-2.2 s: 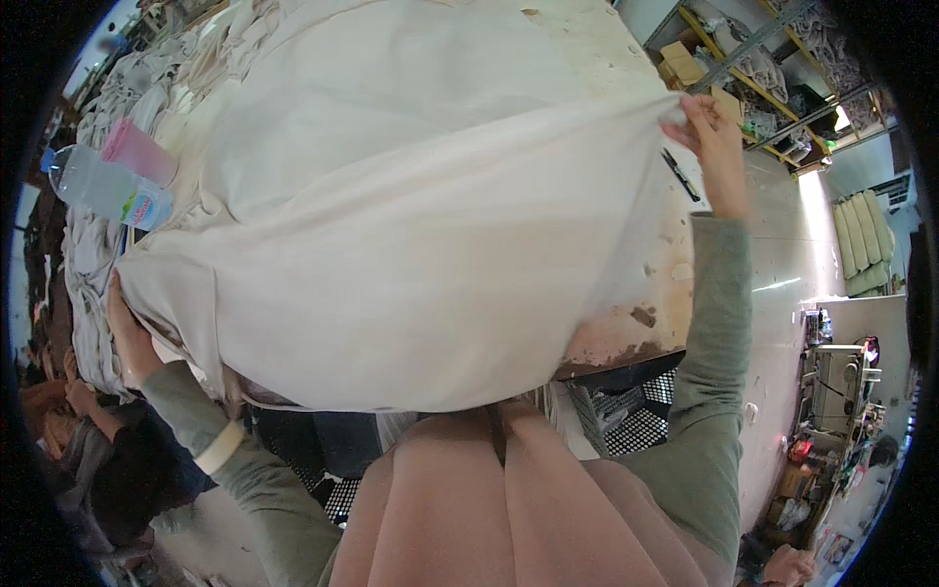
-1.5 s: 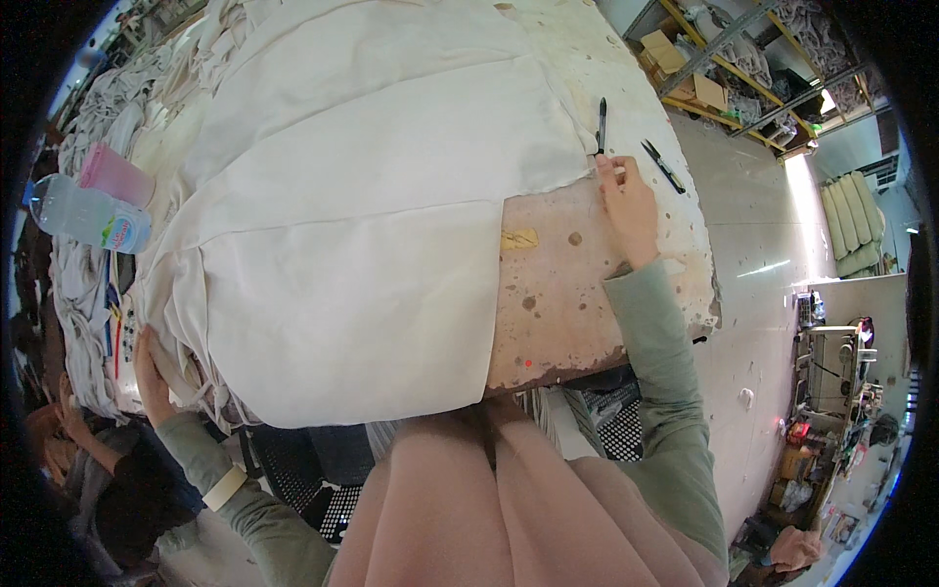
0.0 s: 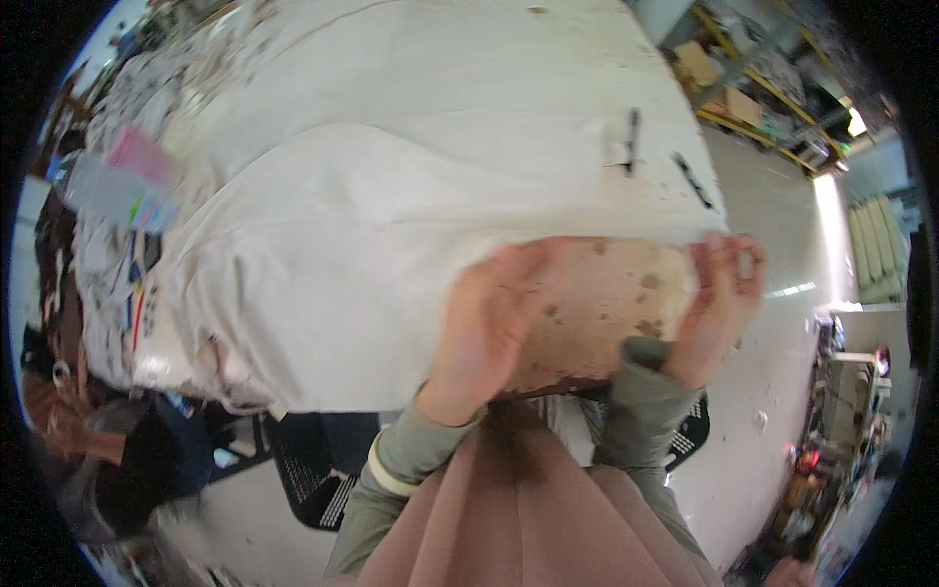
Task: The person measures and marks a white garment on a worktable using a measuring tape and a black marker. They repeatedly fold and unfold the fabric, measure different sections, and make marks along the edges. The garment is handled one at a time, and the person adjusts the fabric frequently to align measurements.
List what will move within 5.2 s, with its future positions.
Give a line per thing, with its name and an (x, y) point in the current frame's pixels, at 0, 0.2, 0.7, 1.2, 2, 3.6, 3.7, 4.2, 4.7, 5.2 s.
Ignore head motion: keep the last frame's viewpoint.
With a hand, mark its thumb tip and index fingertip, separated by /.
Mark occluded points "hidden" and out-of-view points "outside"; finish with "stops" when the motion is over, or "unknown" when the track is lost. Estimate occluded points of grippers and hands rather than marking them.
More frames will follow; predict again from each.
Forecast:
off-white garment with ties: (381, 235) (398, 249) (394, 250) (306, 282) (414, 250) (422, 313) (421, 297) (417, 261) (449, 277) (417, 289)
left hand: (498, 256)/(531, 248) (488, 379)/(514, 370) (207, 252)/(199, 243) (101, 367)/(105, 342) (175, 219)/(180, 227) (147, 408)/(141, 381) (199, 380)/(189, 365) (228, 335)/(222, 321) (213, 349)/(204, 336) (184, 360)/(172, 347)
right hand: (709, 243)/(726, 237) (729, 211)/(733, 204) (639, 246)/(656, 236) (831, 269)/(810, 253) (640, 91)/(640, 92) (797, 327)/(794, 329) (766, 260)/(764, 260) (641, 305)/(642, 298) (642, 155)/(648, 147) (799, 152)/(799, 129)

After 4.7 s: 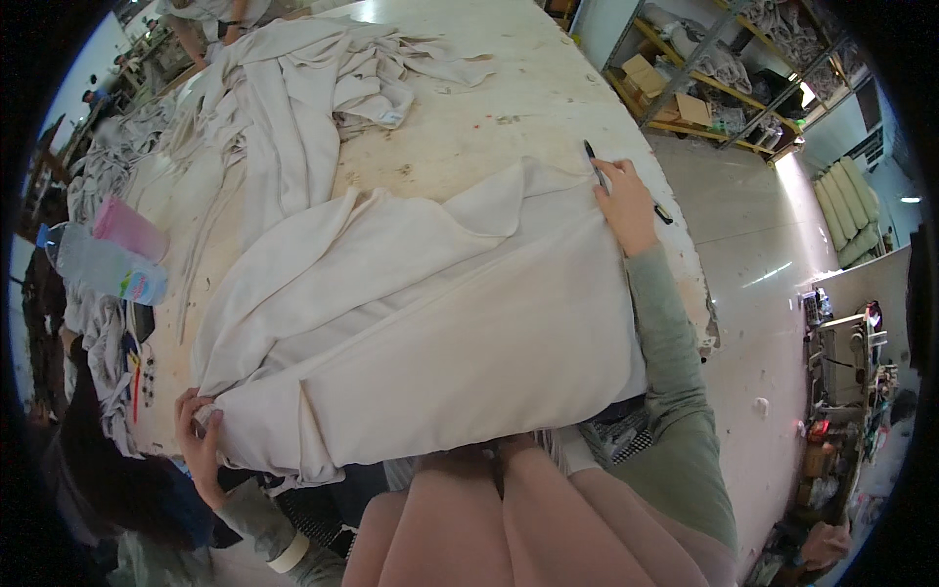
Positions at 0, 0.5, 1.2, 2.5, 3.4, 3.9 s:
off-white garment with ties: (433, 330) (407, 349) (363, 196) (445, 300) (411, 292) (359, 249)
left hand: (217, 416)/(207, 405) (190, 429)/(177, 416) (79, 313)/(69, 296) (195, 408)/(182, 395) (173, 400)/(166, 395) (88, 314)/(80, 303)
right hand: (598, 185)/(602, 176) (743, 155)/(741, 132) (786, 75)/(780, 64) (677, 314)/(674, 308) (690, 327)/(698, 322) (753, 140)/(748, 127)

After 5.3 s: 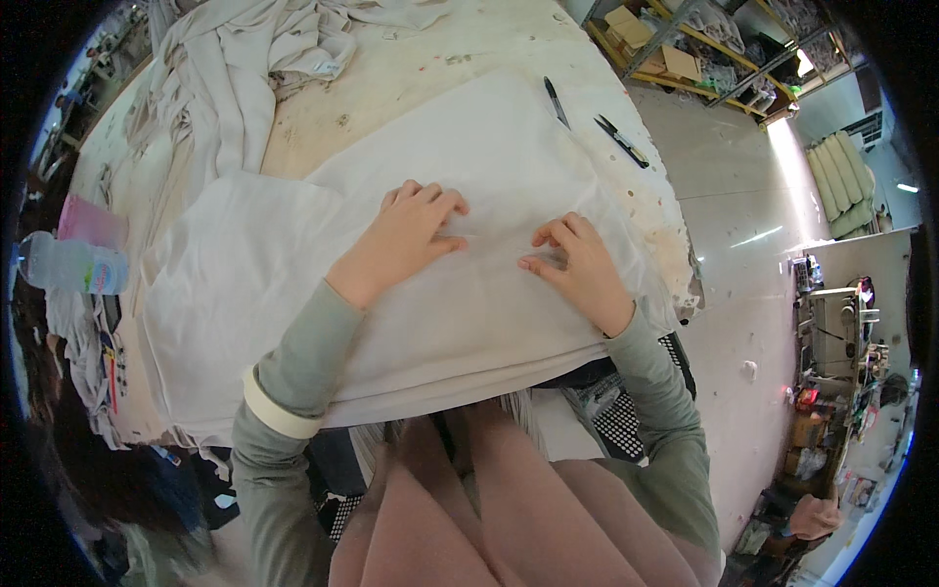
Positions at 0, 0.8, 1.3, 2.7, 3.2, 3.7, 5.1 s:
off-white garment with ties: (425, 293) (395, 270) (384, 284) (337, 296) (354, 275) (360, 275) (349, 302)
left hand: (455, 238)/(456, 216) (293, 226)/(292, 233) (264, 290)/(259, 277) (202, 345)/(182, 321) (362, 350)/(329, 296) (349, 338)/(310, 311) (225, 340)/(228, 336)
right hand: (533, 257)/(541, 241) (528, 262)/(523, 260) (554, 227)/(559, 210) (516, 280)/(510, 255) (372, 351)/(352, 310) (366, 332)/(360, 307) (694, 162)/(688, 157)

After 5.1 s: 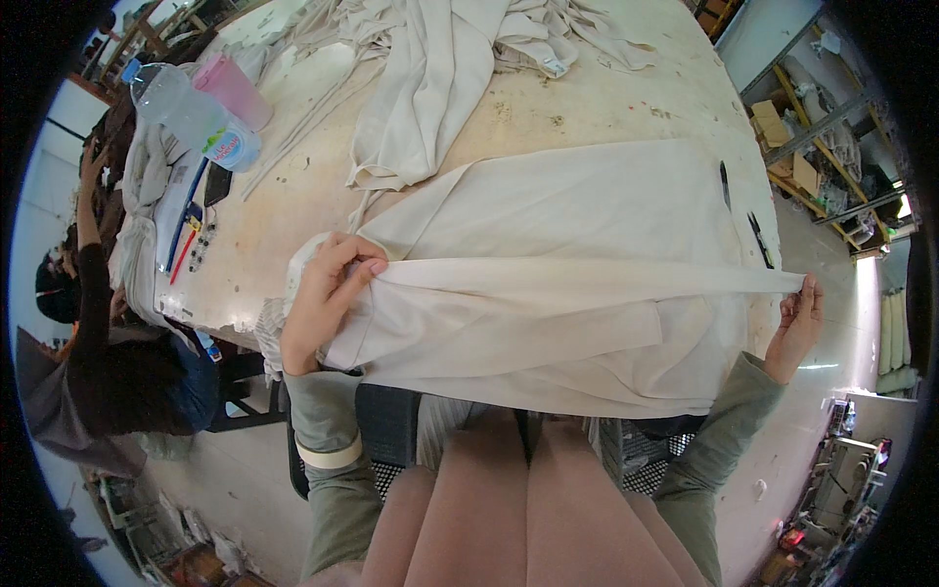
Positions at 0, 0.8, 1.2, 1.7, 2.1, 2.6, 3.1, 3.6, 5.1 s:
off-white garment with ties: (528, 286) (542, 286) (540, 295) (506, 279) (518, 184) (527, 219) (530, 223) (542, 218) (547, 222)
left hand: (376, 267)/(379, 264) (339, 295)/(331, 290) (343, 307)/(331, 300) (340, 322)/(335, 291) (532, 357)/(543, 310) (395, 275)/(404, 284) (353, 274)/(370, 249) (454, 265)/(454, 254) (426, 239)/(432, 249)
right hand: (810, 282)/(806, 275) (837, 320)/(837, 308) (841, 332)/(841, 317) (652, 304)/(658, 268) (718, 119)/(747, 103) (604, 273)/(604, 236) (578, 288)/(585, 245) (625, 293)/(623, 264) (588, 423)/(579, 413)

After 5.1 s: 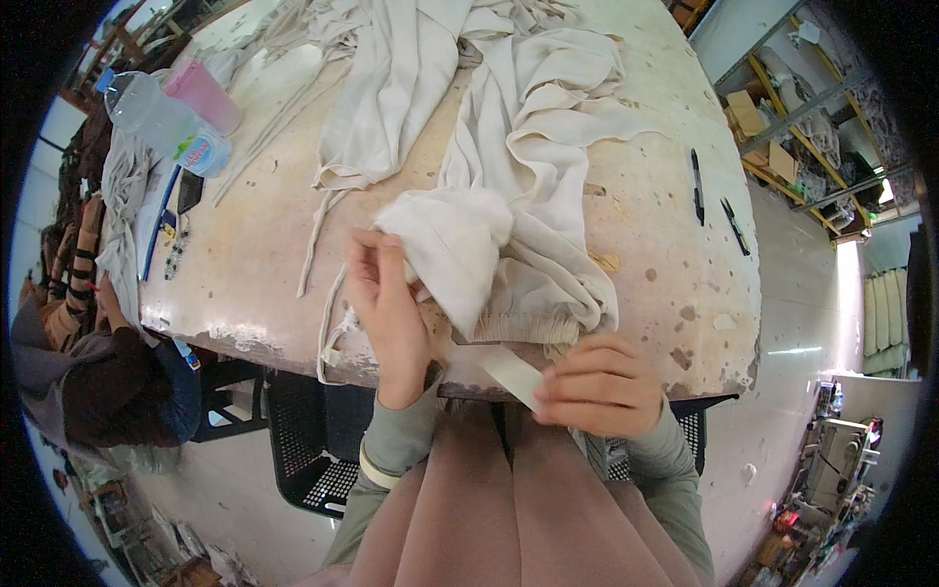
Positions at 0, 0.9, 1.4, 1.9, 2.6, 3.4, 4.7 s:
off-white garment with ties: (506, 213) (520, 220) (523, 223) stops
left hand: (388, 236)/(394, 245) (541, 380)/(553, 338) (526, 346)/(527, 308) (536, 341)/(536, 300) (533, 356)/(534, 331) (517, 378)/(532, 349) (520, 383)/(530, 355)
right hand: (559, 415)/(548, 405) (601, 245)/(608, 226) (574, 349)/(545, 334) (560, 352)/(545, 321) (620, 313)/(628, 286) (576, 338)/(571, 331) (589, 344)/(597, 325)

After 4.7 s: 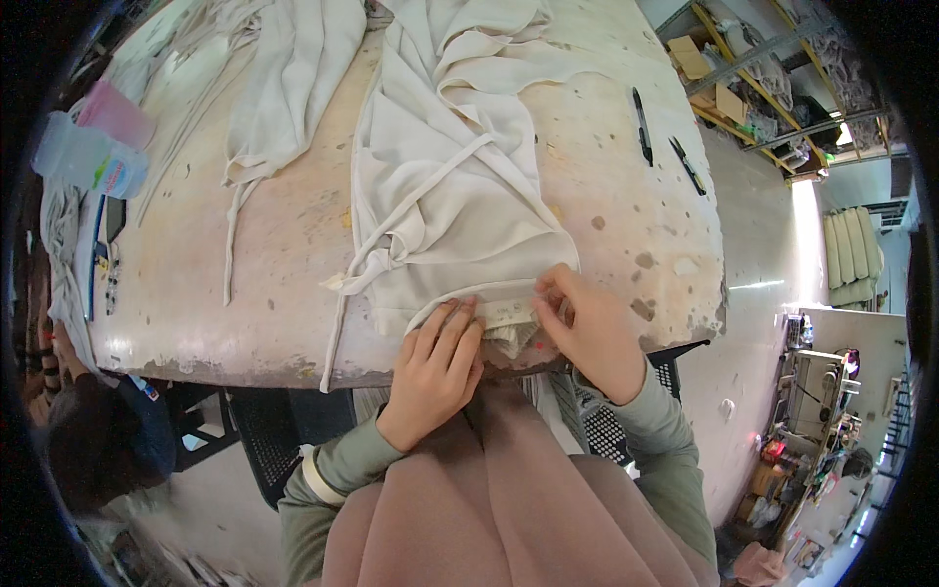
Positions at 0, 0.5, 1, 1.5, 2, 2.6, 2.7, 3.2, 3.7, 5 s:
off-white garment with ties: (448, 183) (450, 177) (468, 250) (506, 178) (716, 389) hidden hidden hidden hidden hidden
off-white garment with ties: (293, 81) (293, 81) (293, 81) (293, 81) outside outside (432, 35) (427, 196) (468, 201) (398, 231)
black marker pen: (643, 126) (643, 126) (643, 126) (643, 126) (643, 126) (639, 109) (638, 92) (621, 38) stops
black thread snips: (688, 166) (688, 166) (688, 166) (688, 166) (688, 166) (665, 130) (646, 109) (631, 52) (638, 61) (638, 61)
left hand: (471, 351)/(476, 320) (463, 333)/(463, 269) (380, 457)/(417, 400) (468, 225)/(456, 157) (308, 72)/(298, 51) (384, 111)/(394, 96) (406, 214)/(425, 207) (368, 119)/(367, 97) (368, 281)/(401, 237) (265, 233)/(250, 222)
right hand: (540, 300)/(545, 278) (506, 230)/(512, 168) (486, 405)/(441, 365) (488, 245)/(524, 151) (726, 399)/(731, 361) (643, 134)/(684, 124) (628, 115)/(665, 103) (611, 49)/(631, 39) (493, 231)/(459, 149) (517, 229)/(513, 159)

